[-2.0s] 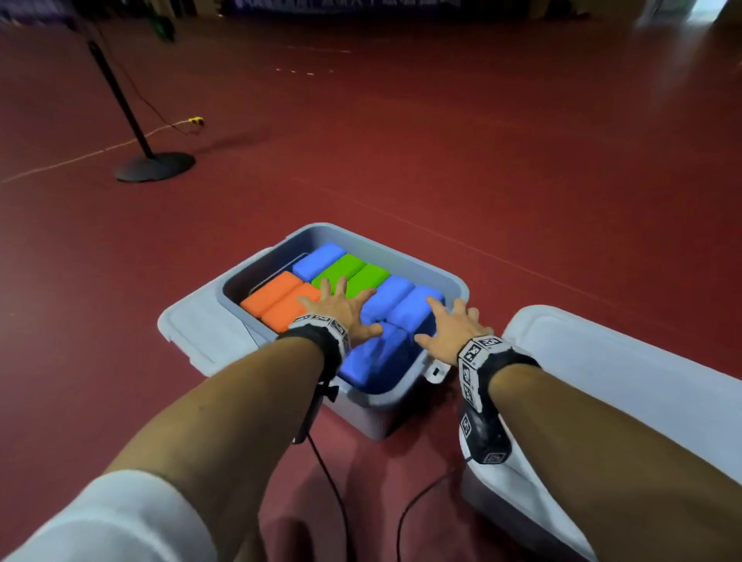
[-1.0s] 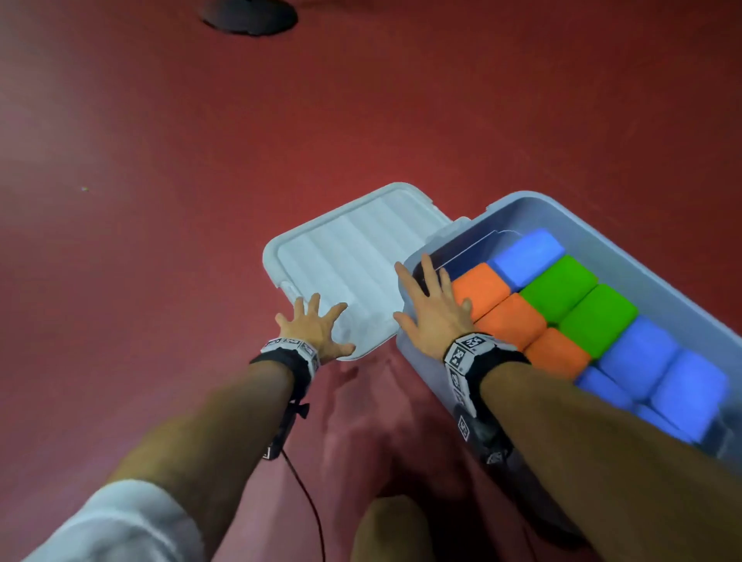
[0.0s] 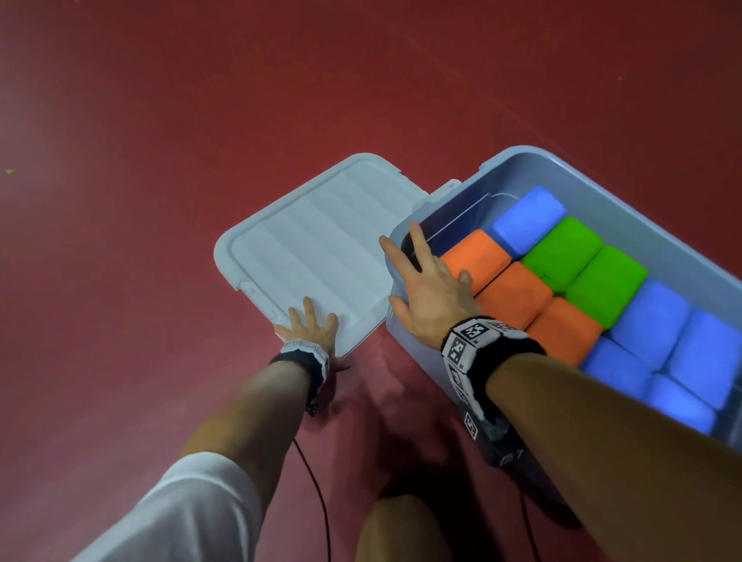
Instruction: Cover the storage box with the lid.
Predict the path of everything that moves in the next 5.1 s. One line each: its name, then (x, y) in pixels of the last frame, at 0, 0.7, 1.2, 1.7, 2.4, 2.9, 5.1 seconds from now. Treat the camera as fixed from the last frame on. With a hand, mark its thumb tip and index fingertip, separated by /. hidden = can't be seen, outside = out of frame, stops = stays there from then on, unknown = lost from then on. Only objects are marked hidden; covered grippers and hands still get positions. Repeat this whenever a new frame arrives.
white plastic lid: (319, 246) (323, 231) (339, 183) (425, 117) (690, 274) (668, 308) (608, 327)
left hand: (350, 365)/(332, 318) (336, 326)/(335, 278) (316, 245)/(301, 226) (339, 204)/(318, 190) (477, 329)/(513, 291) (544, 313)/(519, 270) (599, 360)/(577, 287)
right hand: (396, 297)/(385, 238) (397, 296)/(384, 239) (383, 303)/(384, 239) (416, 238)/(430, 153) (573, 353)/(569, 295) (590, 387)/(579, 339) outside

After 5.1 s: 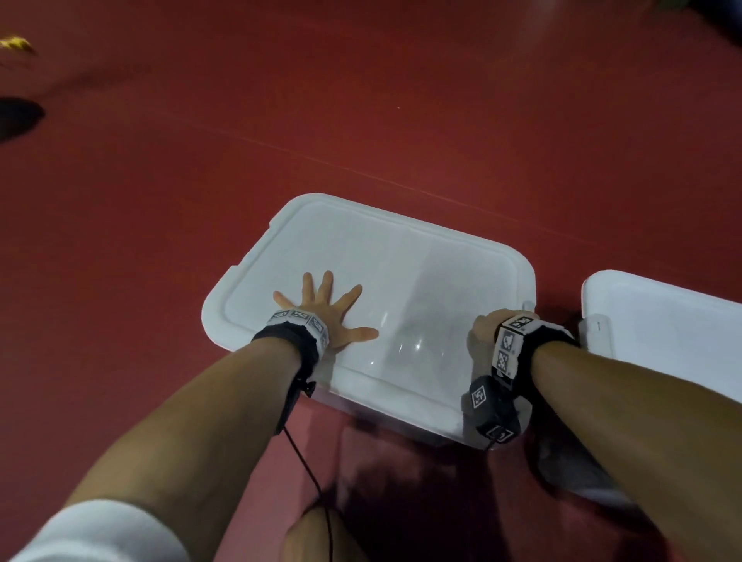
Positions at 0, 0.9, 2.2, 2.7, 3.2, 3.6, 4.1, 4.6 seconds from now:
white plastic lid: (377, 307) (386, 298) (381, 318) (385, 323) (385, 320) (392, 316) (386, 307) (378, 273)
grey storage box with colored blocks: (377, 417) hidden hidden hidden hidden hidden hidden (374, 273)
left hand: (378, 333)/(359, 287) (249, 254)/(218, 249) (244, 278)/(240, 273) (284, 301)/(232, 274) (281, 304)/(230, 269) (283, 308)/(229, 273) (290, 294)/(240, 255) (276, 243)/(221, 217)
right hand: (483, 344)/(499, 336) (279, 303)/(289, 276) (361, 284)/(368, 258) (453, 296)/(532, 286) (454, 300)/(530, 291) (461, 297)/(533, 293) (467, 303)/(536, 306) (481, 268)/(547, 272)

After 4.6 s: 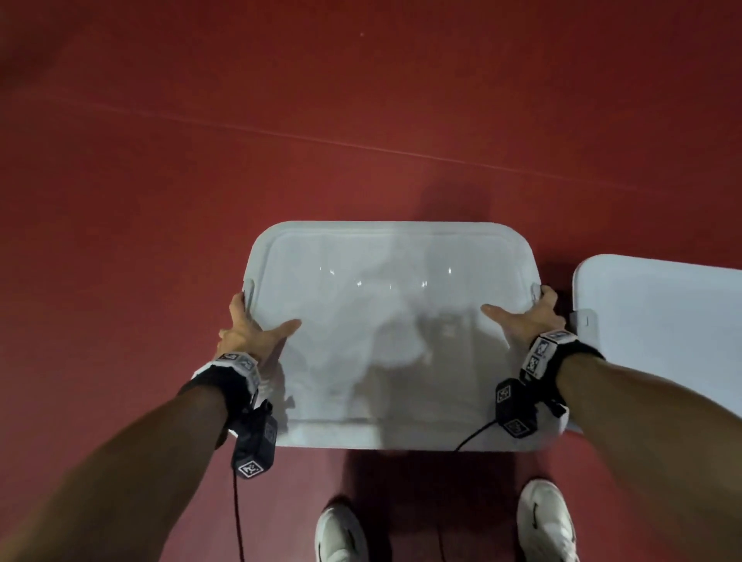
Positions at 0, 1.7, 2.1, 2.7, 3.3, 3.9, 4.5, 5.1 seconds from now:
white plastic lid: (394, 330) outside outside outside stops
grey storage box with colored blocks: (394, 348) (674, 367) (681, 364) (691, 347) stops
left hand: (300, 320)/(240, 298) outside/(692, 243) outside/(716, 206) outside outside outside unknown

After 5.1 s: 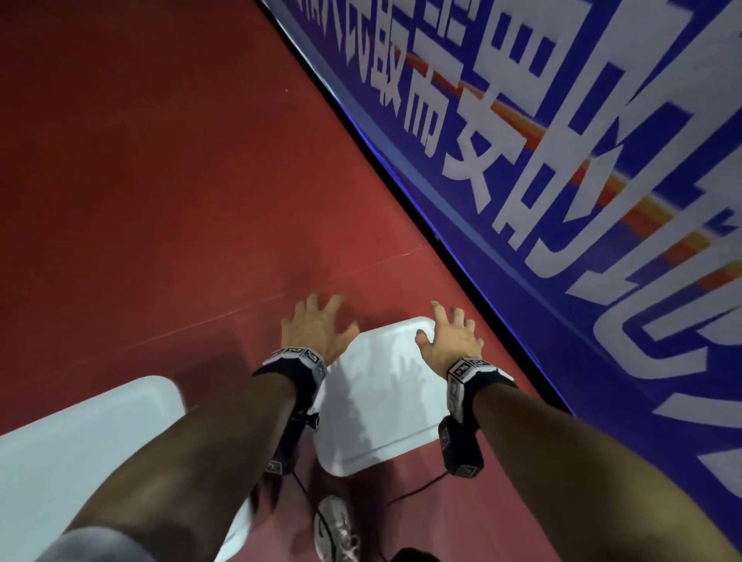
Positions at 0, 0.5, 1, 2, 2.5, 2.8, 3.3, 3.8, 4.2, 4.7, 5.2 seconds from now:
closed storage box with white lid: (385, 394) (385, 394) (385, 394) (387, 389) (386, 409) (393, 411) (400, 360) (294, 373) (103, 520) outside outside
left hand: (355, 322)/(340, 294) (403, 332)/(383, 314) (372, 399)/(353, 386) (340, 406)/(302, 396) (335, 429)/(295, 418) (334, 430)/(286, 415) (293, 389)/(205, 353) (109, 452)/outside outside outside outside
right hand: (420, 331)/(436, 301) (456, 341)/(459, 318) (429, 381)/(434, 362) (434, 363)/(462, 360) (430, 377)/(452, 372) (450, 379)/(477, 375) (485, 308)/(517, 293) (411, 280)/(449, 243) (263, 380)/(314, 321) (98, 497)/(182, 418) (66, 450)/(143, 383)

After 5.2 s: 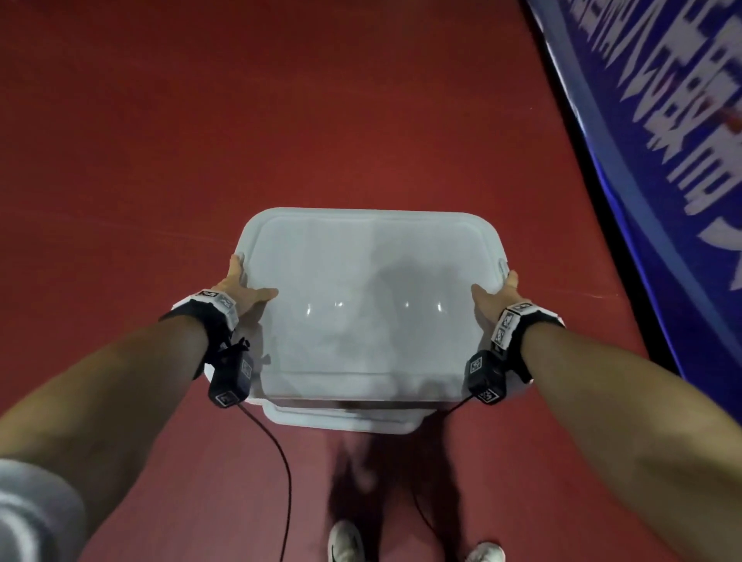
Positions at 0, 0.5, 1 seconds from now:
closed storage box with white lid: (371, 305) (348, 311) (349, 311)
left hand: (274, 291)/(233, 254) (253, 294)/(216, 260) (304, 341)/(282, 284)
right hand: (474, 286)/(515, 272) (450, 307)/(490, 287) (370, 335)/(395, 288)

